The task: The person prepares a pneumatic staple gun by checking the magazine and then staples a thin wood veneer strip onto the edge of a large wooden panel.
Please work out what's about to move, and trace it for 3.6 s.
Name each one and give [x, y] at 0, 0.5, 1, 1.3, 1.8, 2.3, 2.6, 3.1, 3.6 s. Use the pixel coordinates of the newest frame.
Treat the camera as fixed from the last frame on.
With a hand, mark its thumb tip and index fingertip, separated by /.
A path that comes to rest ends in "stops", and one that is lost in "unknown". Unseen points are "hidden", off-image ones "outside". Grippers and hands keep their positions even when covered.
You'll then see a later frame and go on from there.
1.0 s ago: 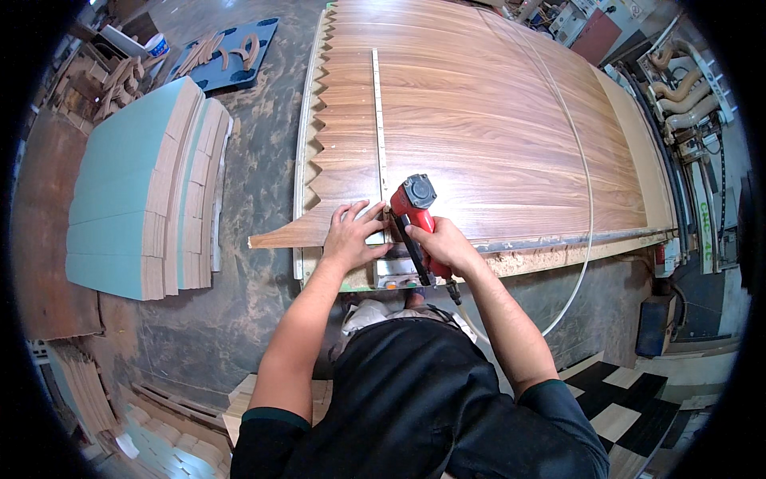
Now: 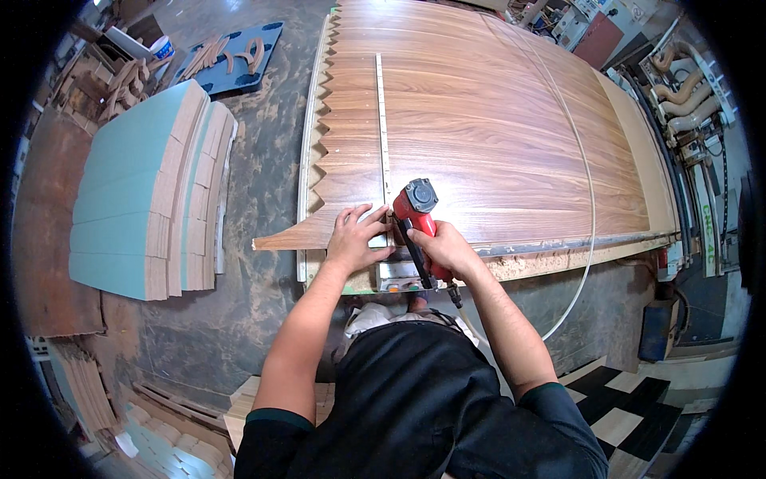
red pneumatic staple gun: [416, 225] [420, 224] [468, 242] [519, 264] [553, 128] [492, 113] [492, 109] stops
white air hose: [591, 201] [598, 217] [618, 226] [626, 240] [630, 117] [594, 96] [592, 89] hidden hidden
large woodgrain panel with zigzag edge: [469, 134] [469, 134] [469, 134] [469, 134] [469, 134] [469, 134] [469, 134] [446, 110] [431, 108]
thin pale wood strip: [384, 134] [384, 134] [384, 134] [384, 134] [384, 134] [384, 134] [384, 134] [375, 132] [346, 88]
left hand: [391, 249]/[386, 229] [388, 250]/[386, 229] [385, 250]/[382, 229] [382, 252]/[380, 230] [376, 257]/[372, 222] [348, 383]/[325, 377] [375, 414]/[357, 415] [299, 393]/[288, 390] [203, 326]/[195, 317]
right hand: [411, 232]/[418, 244] [412, 231]/[417, 242] [456, 261]/[464, 234] [522, 291]/[520, 251] [558, 142]/[549, 126] [495, 125]/[490, 104] [484, 128]/[490, 108] [382, 226]/[400, 202] [352, 150]/[368, 139]

